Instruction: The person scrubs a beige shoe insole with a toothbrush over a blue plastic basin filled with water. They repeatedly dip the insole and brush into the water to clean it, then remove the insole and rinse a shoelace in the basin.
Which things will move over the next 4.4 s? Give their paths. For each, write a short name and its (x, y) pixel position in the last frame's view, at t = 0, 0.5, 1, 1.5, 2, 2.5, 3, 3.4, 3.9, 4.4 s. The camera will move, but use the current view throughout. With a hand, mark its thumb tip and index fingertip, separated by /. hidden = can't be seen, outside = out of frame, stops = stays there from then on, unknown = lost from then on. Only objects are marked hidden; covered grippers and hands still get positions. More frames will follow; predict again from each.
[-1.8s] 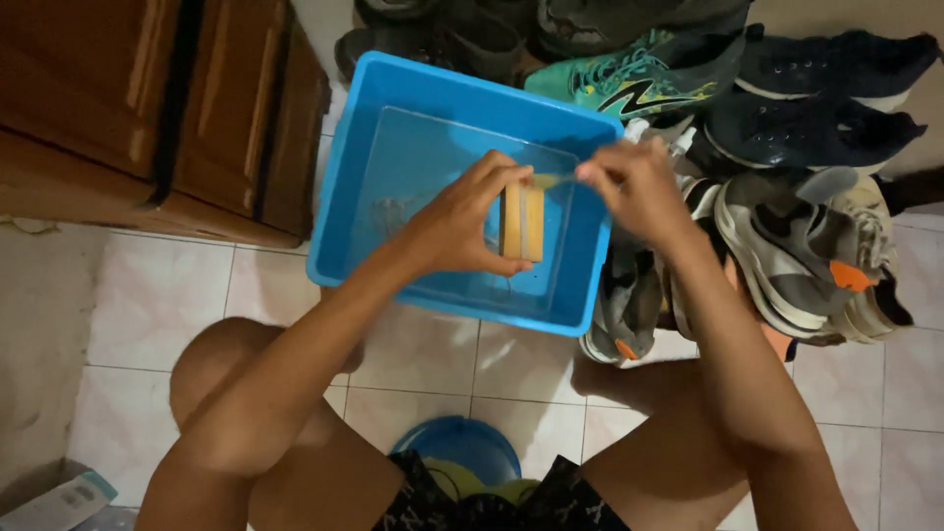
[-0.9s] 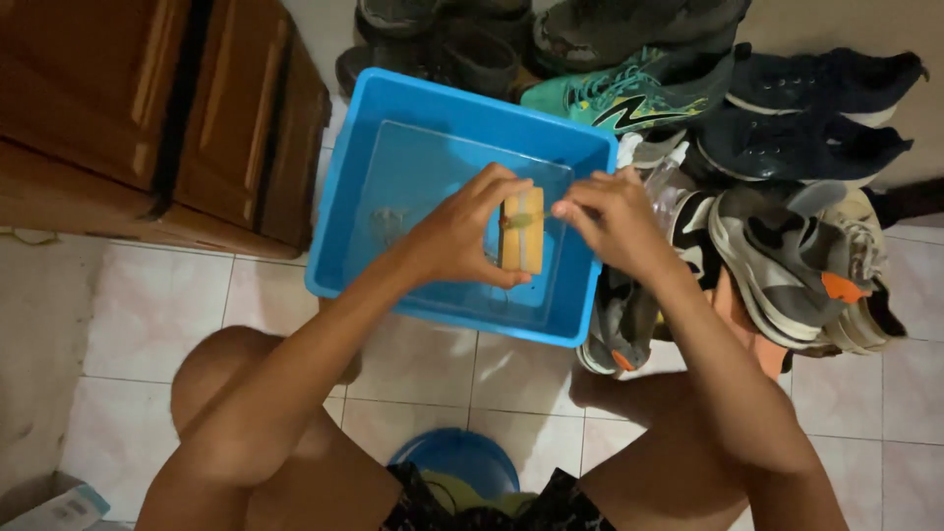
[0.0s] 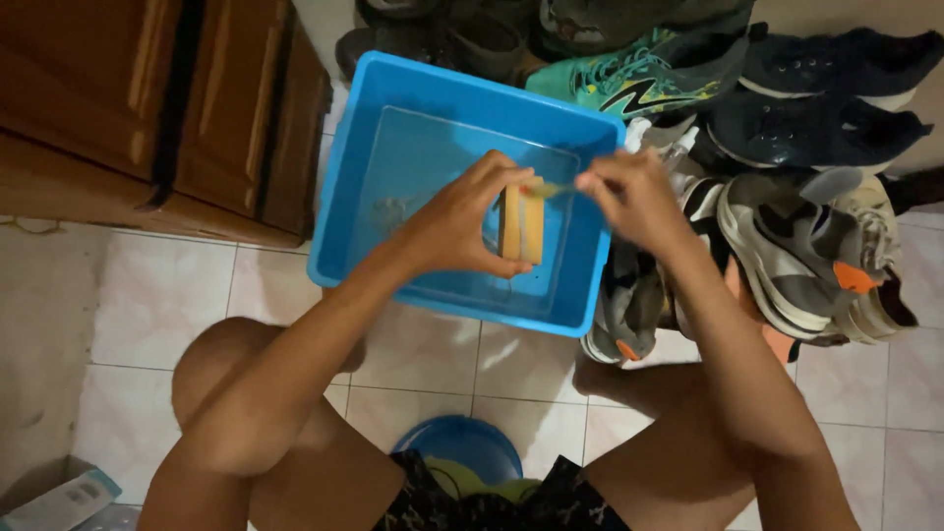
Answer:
beige rectangular block: (522, 224) (521, 226) (520, 204) (520, 211) (518, 169) (498, 147) (484, 131) (519, 163) (541, 192) (510, 178)
yellow toothbrush with red and white bristles: (578, 186) (578, 186) (561, 219) (564, 213) (561, 199) (564, 229) (558, 261) (588, 219) (593, 195) (569, 172)
grey shoelace: (522, 227) (521, 229) (517, 203) (518, 210) (520, 175) (510, 166) (507, 181) (522, 172) (541, 195) (510, 181)
left hand: (524, 271)/(535, 174) (522, 271)/(535, 177) (523, 259)/(530, 161) (521, 262)/(531, 165) (538, 224)/(499, 111) (526, 208)/(474, 92) (515, 189)/(475, 87) (534, 220)/(511, 114) (547, 247)/(541, 143) (521, 230)/(496, 129)
right hand: (575, 182)/(586, 186) (580, 181)/(585, 188) (558, 220)/(569, 225) (571, 213)/(572, 218) (556, 202)/(552, 230) (536, 235)/(525, 246) (532, 266)/(522, 272) (571, 231)/(565, 250) (551, 218)/(555, 207) (532, 201)/(529, 194)

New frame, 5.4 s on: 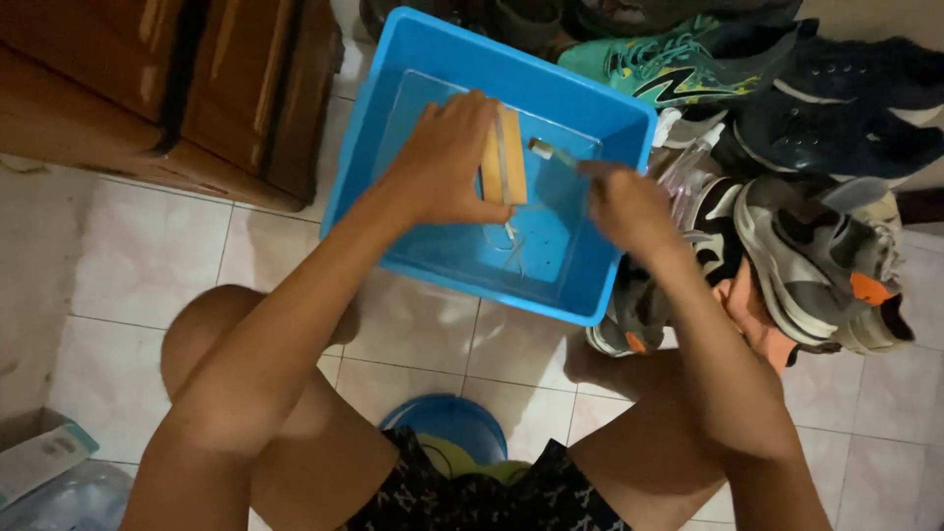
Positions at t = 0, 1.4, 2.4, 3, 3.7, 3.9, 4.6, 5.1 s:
beige rectangular block: (503, 156) (530, 187) (533, 192) (538, 202) stops
yellow toothbrush with red and white bristles: (581, 167) (575, 196) (575, 200) (596, 168) (598, 167) (580, 188) stops
grey shoelace: (503, 162) (531, 184) (533, 191) (536, 206) stops
left hand: (502, 216)/(496, 112) (524, 243)/(530, 146) (526, 246)/(539, 152) (530, 252)/(542, 163) (528, 257)/(547, 170) (532, 251)/(552, 166) (537, 256)/(553, 164) (537, 253)/(554, 155)
right hand: (597, 186)/(582, 170) (573, 199)/(576, 200) (576, 200)/(579, 202) (595, 171)/(605, 174) (595, 167)/(606, 170) (581, 190)/(585, 191) (569, 201)/(579, 194) (571, 197)/(580, 194)

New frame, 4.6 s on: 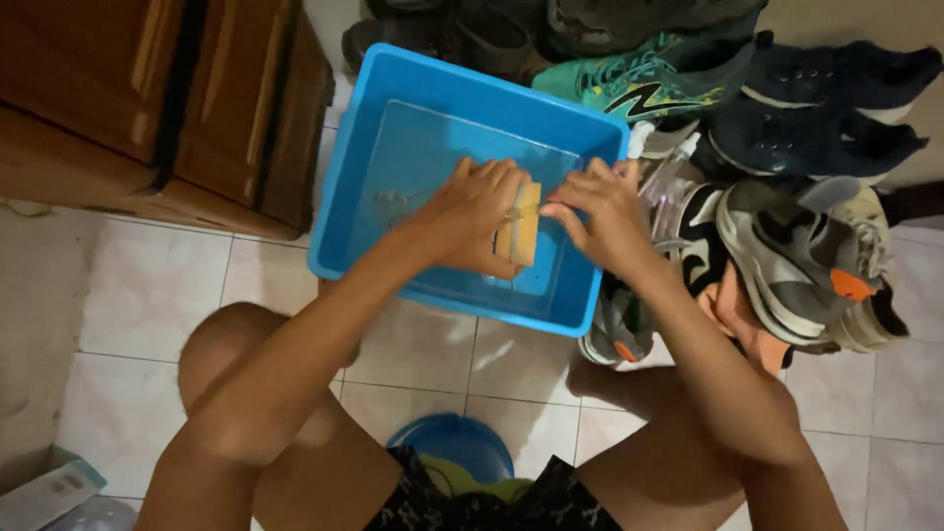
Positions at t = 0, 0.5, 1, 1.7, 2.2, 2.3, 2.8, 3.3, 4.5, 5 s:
beige rectangular block: (519, 223) (519, 220) (516, 219) (518, 218) (513, 213) (512, 214) (508, 203) (511, 202) (525, 214) (512, 156)
yellow toothbrush with red and white bristles: (549, 208) (550, 205) (547, 207) (551, 205) (554, 201) (553, 204) (545, 222) (552, 217) (556, 210) (582, 186)
grey shoelace: (515, 230) (514, 227) (513, 227) (515, 224) (513, 218) (512, 220) (511, 203) (514, 202) (528, 220) (513, 160)
left hand: (517, 270)/(525, 182) (517, 267)/(525, 173) (512, 269)/(522, 179) (514, 268)/(521, 177) (510, 265)/(519, 182) (511, 265)/(517, 176) (507, 255)/(512, 157) (508, 254)/(513, 163) (522, 267)/(529, 171) (536, 203)/(497, 112)
right hand: (545, 215)/(554, 209) (546, 212)/(555, 209) (546, 212)/(554, 209) (553, 208)/(558, 211) (560, 201)/(565, 206) (556, 207)/(561, 209) (547, 223)/(550, 227) (552, 219)/(560, 221) (555, 217)/(565, 212) (575, 186)/(549, 195)

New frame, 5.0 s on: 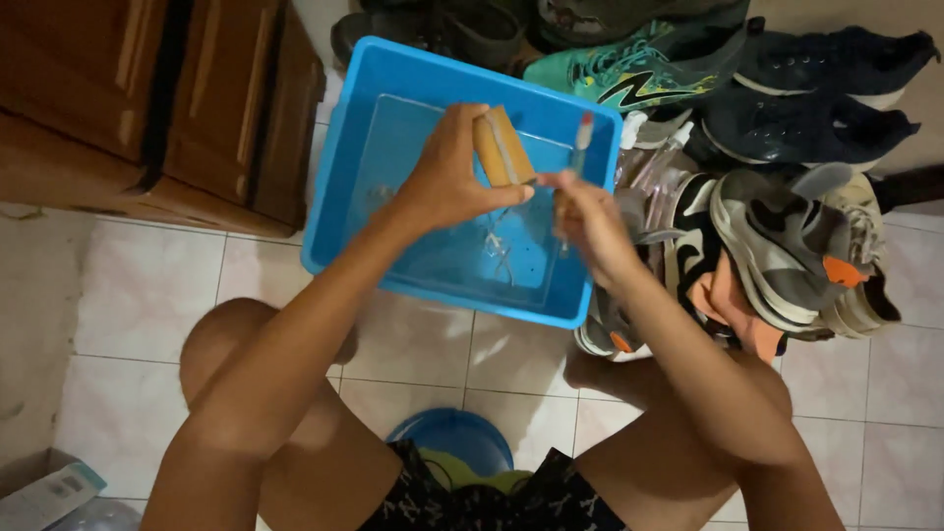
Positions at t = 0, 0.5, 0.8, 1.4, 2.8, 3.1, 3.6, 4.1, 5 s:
beige rectangular block: (503, 148) (510, 159) (500, 147) (482, 127) (520, 166) (496, 151) (482, 168) (488, 176) (496, 190)
yellow toothbrush with red and white bristles: (574, 177) (565, 186) (561, 200) (554, 243) (568, 185) (561, 183) (559, 170) (542, 201) (548, 199)
grey shoelace: (504, 152) (513, 165) (506, 155) (506, 168) (524, 170) (498, 155) (487, 172) (492, 177) (503, 193)
left hand: (528, 195)/(487, 103) (531, 214)/(494, 113) (522, 203)/(477, 100) (503, 175)/(460, 82) (536, 215)/(516, 113) (504, 208)/(486, 99) (489, 219)/(475, 111) (494, 231)/(486, 129) (498, 245)/(500, 145)
right hand: (567, 177)/(541, 186) (537, 201)/(530, 212) (535, 206)/(526, 217) (528, 242)/(522, 252) (543, 203)/(542, 182) (575, 219)/(558, 175) (572, 173)/(557, 171) (541, 200)/(540, 211) (553, 200)/(551, 209)

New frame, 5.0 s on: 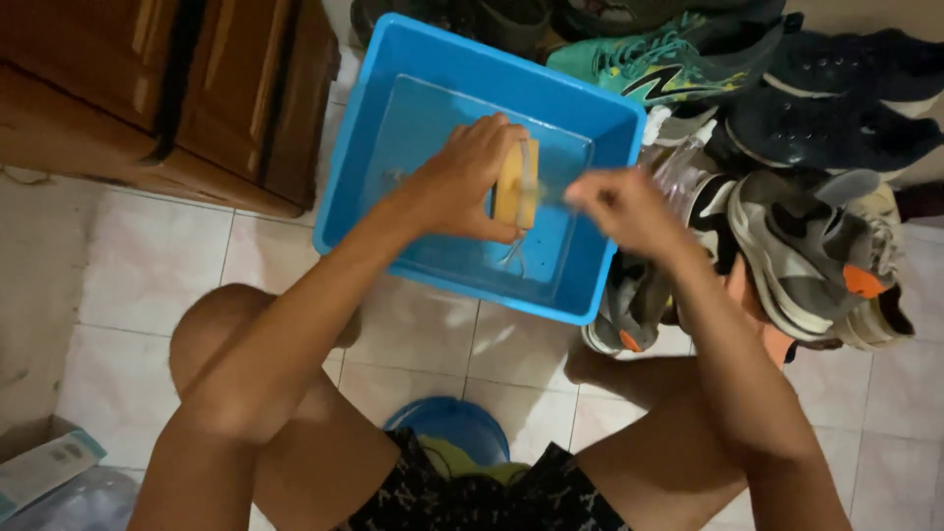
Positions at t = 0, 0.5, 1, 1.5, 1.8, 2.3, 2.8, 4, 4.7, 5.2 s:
beige rectangular block: (516, 183) (524, 194) (528, 198) (531, 202) (533, 204) (534, 200) (531, 202) (534, 190) (542, 178) (545, 172)
yellow toothbrush with red and white bristles: (568, 195) (582, 175) (583, 179) (584, 181) (570, 195) (575, 190) (576, 188) (571, 211) (595, 199) (592, 208)
grey shoelace: (524, 186) (528, 200) (532, 204) (535, 207) (534, 211) (535, 208) (529, 208) (535, 190) (545, 178) (548, 172)
left hand: (515, 239)/(524, 136) (517, 248)/(535, 152) (522, 250)/(542, 155) (524, 253)/(546, 158) (530, 255)/(549, 163) (528, 253)/(551, 158) (524, 255)/(549, 153) (531, 244)/(546, 143) (537, 229)/(552, 131) (538, 226)/(553, 126)
right hand: (573, 196)/(569, 205) (585, 177)/(590, 188) (588, 180)/(584, 184) (587, 180)/(587, 187) (572, 197)/(580, 195) (579, 189)/(586, 192) (585, 185)/(579, 187) (577, 212)/(577, 214) (595, 199)/(606, 212) (595, 207)/(603, 218)

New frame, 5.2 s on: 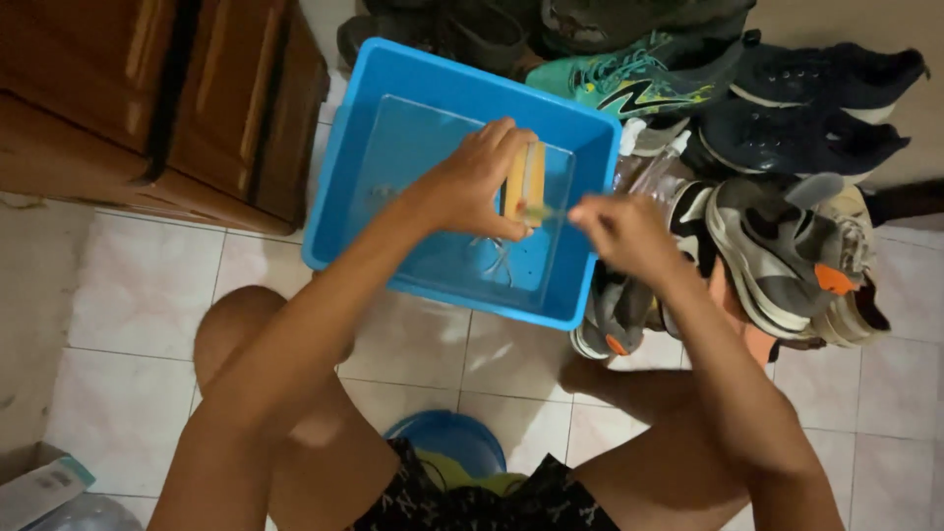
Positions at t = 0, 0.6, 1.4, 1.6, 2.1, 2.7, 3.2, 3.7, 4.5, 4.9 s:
beige rectangular block: (525, 181) (523, 186) (518, 197) (515, 171) (520, 154) (497, 130) (529, 184) (517, 171) (474, 177) (476, 173)
yellow toothbrush with red and white bristles: (572, 215) (557, 212) (590, 159) (595, 167) (573, 178) (560, 211) (584, 180) (574, 174) (530, 181) (526, 192)
grey shoelace: (528, 181) (526, 186) (525, 200) (520, 174) (526, 156) (517, 161) (537, 196) (524, 186) (481, 191) (482, 186)
left hand: (521, 233)/(531, 138) (520, 238)/(534, 143) (516, 249)/(527, 151) (527, 224)/(507, 115) (528, 207)/(506, 102) (515, 188)/(477, 76) (526, 241)/(530, 127) (525, 193)/(525, 174) (475, 185)/(475, 177) (476, 188)/(479, 177)
right hand: (575, 214)/(583, 225) (560, 212)/(558, 210) (594, 162)/(603, 174) (601, 164)/(574, 185) (546, 189)/(542, 188) (529, 221)/(531, 195) (550, 201)/(547, 193) (548, 193)/(541, 186) (537, 193)/(530, 191) (532, 198)/(527, 196)

